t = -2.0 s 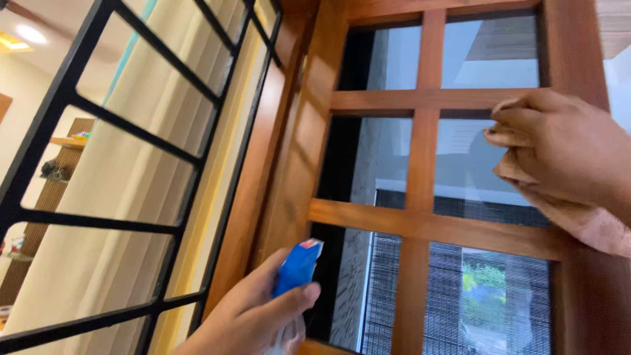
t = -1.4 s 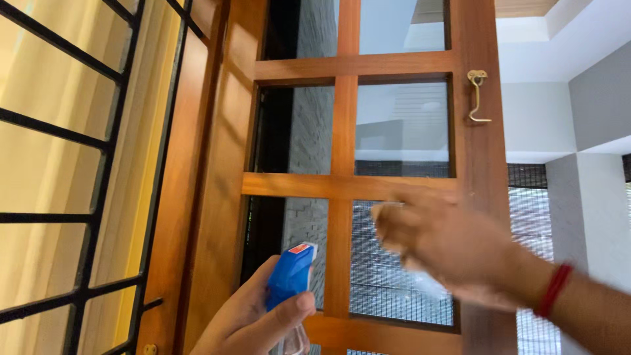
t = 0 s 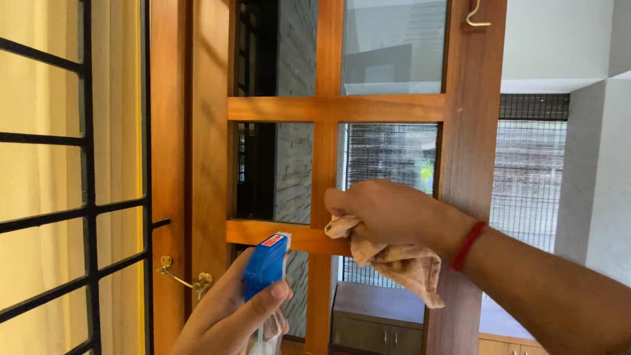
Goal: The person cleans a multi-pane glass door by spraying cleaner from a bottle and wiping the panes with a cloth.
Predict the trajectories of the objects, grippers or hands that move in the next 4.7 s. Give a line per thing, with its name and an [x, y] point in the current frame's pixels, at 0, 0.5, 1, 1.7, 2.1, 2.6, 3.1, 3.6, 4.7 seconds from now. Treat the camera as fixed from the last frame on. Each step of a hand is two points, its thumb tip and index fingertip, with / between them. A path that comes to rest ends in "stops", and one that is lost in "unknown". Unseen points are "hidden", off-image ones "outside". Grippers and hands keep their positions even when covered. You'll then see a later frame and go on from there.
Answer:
spray bottle with blue nozzle: [266, 306] [290, 307] [273, 298] [282, 311] [277, 313] [292, 293] [327, 298] outside outside
peach cleaning cloth: [392, 258] [495, 255] [449, 193] [373, 201] [384, 205] [354, 157] [464, 180] [461, 262] [409, 312]
left hand: [280, 282]/[278, 258] [302, 266]/[304, 240] [285, 278]/[279, 261] [292, 256]/[297, 233] [288, 274]/[292, 256] [307, 280]/[298, 255] [337, 266]/[331, 244] [337, 297]/[339, 272] outside
right hand: [350, 235]/[347, 222] [458, 218]/[435, 214] [426, 227]/[396, 212] [351, 182]/[338, 155] [349, 179]/[346, 169] [347, 160]/[326, 129] [456, 157]/[472, 116] [460, 272]/[444, 240] [394, 329]/[373, 301]

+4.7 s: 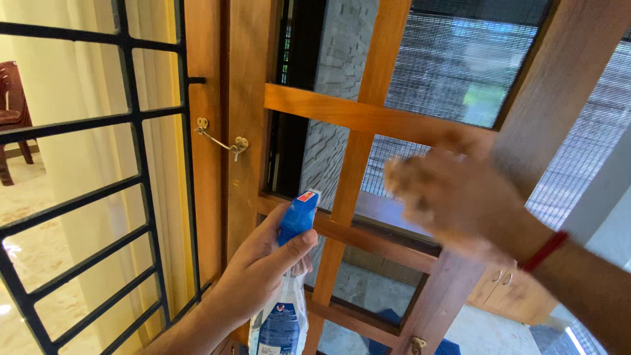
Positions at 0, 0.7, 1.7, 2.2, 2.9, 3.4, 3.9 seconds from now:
spray bottle with blue nozzle: [286, 286] [279, 292] [212, 293] [197, 279] [182, 284] [173, 286] [168, 296]
peach cleaning cloth: [429, 207] [394, 244] [329, 199] [322, 196] [264, 203] [324, 230] [359, 170]
left hand: [308, 234]/[316, 222] [298, 229]/[306, 217] [230, 236]/[237, 231] [212, 233]/[222, 219] [198, 228]/[211, 215] [190, 216]/[200, 213] [184, 233]/[195, 229]
right hand: [408, 219]/[394, 192] [379, 243]/[365, 227] [309, 164]/[296, 145] [290, 181]/[284, 171] [253, 176]/[253, 155] [290, 219]/[292, 210] [322, 153]/[322, 143]

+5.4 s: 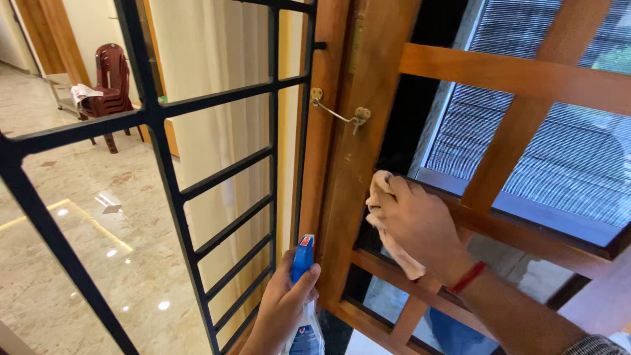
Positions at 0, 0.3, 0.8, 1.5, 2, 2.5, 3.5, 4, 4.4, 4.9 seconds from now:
spray bottle with blue nozzle: [305, 311] [314, 314] [320, 323] [323, 337] [347, 342] outside outside outside outside outside
peach cleaning cloth: [389, 232] [363, 258] [377, 273] [386, 289] [388, 304] [470, 281] outside [457, 334] outside outside
left hand: [314, 267]/[310, 252] [326, 272]/[325, 257] [332, 286]/[334, 274] [336, 307]/[334, 294] [365, 291]/[364, 283] [402, 317]/[398, 310] [436, 354]/[430, 343] outside/[431, 349] outside/[429, 349] outside
right hand: [381, 221]/[380, 200] [356, 255]/[360, 247] [367, 282]/[373, 271] [373, 272]/[370, 262] [383, 300]/[394, 291] [493, 299]/[477, 269] outside [449, 353]/[461, 322] outside outside

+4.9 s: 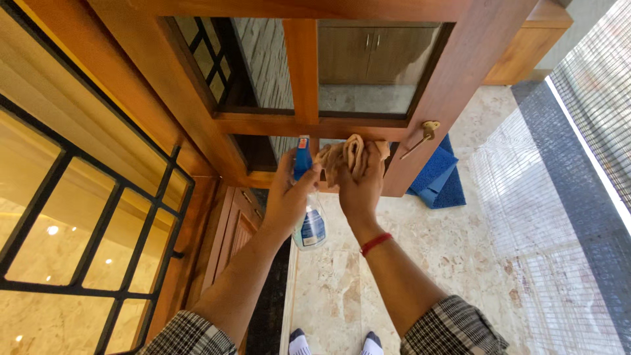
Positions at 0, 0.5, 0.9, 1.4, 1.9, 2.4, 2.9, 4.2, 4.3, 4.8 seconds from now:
spray bottle with blue nozzle: [307, 200] [302, 203] [294, 217] [291, 221] [277, 237] [256, 225] [221, 208] [248, 221] [263, 220] [378, 188]
peach cleaning cloth: [347, 158] [343, 167] [349, 177] [321, 163] [355, 190] [322, 175] [245, 136] [352, 210] [385, 202] [429, 148]
left hand: [317, 168]/[310, 154] [312, 170]/[308, 158] [306, 185]/[300, 168] [297, 188]/[293, 173] [282, 201]/[278, 201] [258, 189]/[254, 176] [215, 172]/[212, 165] [256, 184]/[253, 174] [275, 185]/[272, 173] [403, 173]/[391, 152]
right hand: [344, 166]/[364, 142] [331, 186]/[329, 165] [344, 187]/[352, 166] [325, 176]/[327, 150] [349, 191]/[374, 172] [308, 188]/[309, 179] [244, 145]/[246, 117] [373, 198]/[379, 188] [401, 197]/[420, 184] [443, 145]/[458, 105]

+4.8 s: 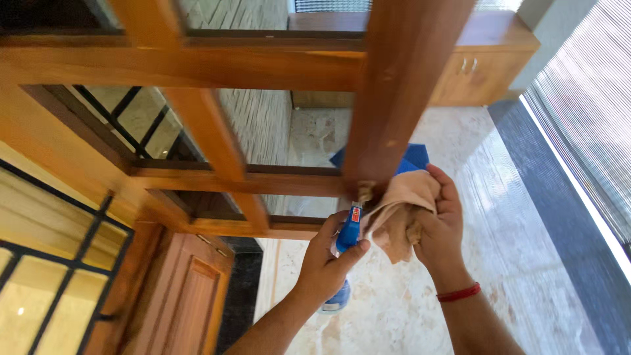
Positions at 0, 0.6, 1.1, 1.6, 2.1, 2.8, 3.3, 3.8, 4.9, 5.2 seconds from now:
spray bottle with blue nozzle: [341, 261] [438, 217] [410, 197] [370, 281] [372, 287] [409, 201] [383, 234] [391, 237] [323, 254] [319, 245]
peach cleaning cloth: [399, 212] [437, 166] [404, 162] [374, 183] [363, 212] [389, 186] [379, 207] [395, 208] [343, 233] [344, 233]
left hand: [367, 247]/[356, 218] [444, 195]/[420, 174] [425, 189]/[395, 175] [372, 267]/[336, 286] [372, 268]/[344, 290] [401, 176]/[378, 207] outside [307, 343]/[292, 334] [264, 319]/[246, 309] [203, 336]/[187, 317]
right hand: [414, 211]/[428, 167] [441, 169]/[430, 125] [408, 164]/[381, 132] [377, 174]/[338, 165] [360, 199]/[332, 205] [420, 203]/[391, 215] [395, 235]/[345, 238] [394, 247]/[370, 224] [324, 271]/[313, 223] [309, 262]/[297, 219]

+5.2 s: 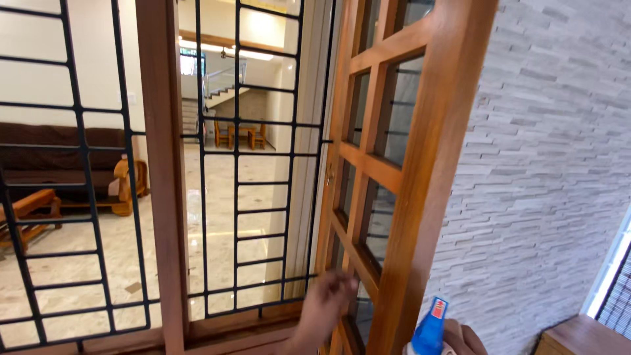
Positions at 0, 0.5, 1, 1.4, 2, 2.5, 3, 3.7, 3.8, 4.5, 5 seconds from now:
spray bottle with blue nozzle: [429, 333] [323, 235] [313, 194] [326, 202] [347, 227] [351, 231] [452, 261] [481, 267] [480, 264] [461, 277] [337, 289]
peach cleaning cloth: [452, 347] [341, 241] [332, 190] [341, 206] [367, 226] [366, 236] [408, 263] [422, 274] [422, 275] [418, 296] [312, 300]
wooden multi-pane glass door: [394, 163] [394, 163] [394, 163] [394, 163] [394, 163] [394, 163] [394, 163] [394, 163] [394, 163] [358, 149] [261, 179]
brass hook latch: [329, 174] [329, 174] [329, 174] [332, 152] [332, 154] [313, 136] [319, 144] [319, 144] [319, 144] [319, 144] hidden
left hand: [352, 287]/[351, 281] [332, 177]/[331, 176] [314, 142]/[321, 131] [321, 150]/[326, 145] [322, 150]/[325, 149] [312, 136]/[312, 136] [310, 165]/[314, 161] [353, 188]/[349, 156] [370, 200]/[357, 157] [366, 226]/[340, 149] [193, 178]/[163, 149]
right hand: [415, 331]/[430, 307] [313, 251]/[324, 233] [309, 184]/[325, 173] [317, 200]/[336, 191] [335, 228]/[359, 215] [339, 243]/[358, 222] [368, 243]/[388, 236] [377, 256]/[394, 243] [378, 259]/[394, 245] [360, 295]/[366, 271] [302, 301]/[308, 275]

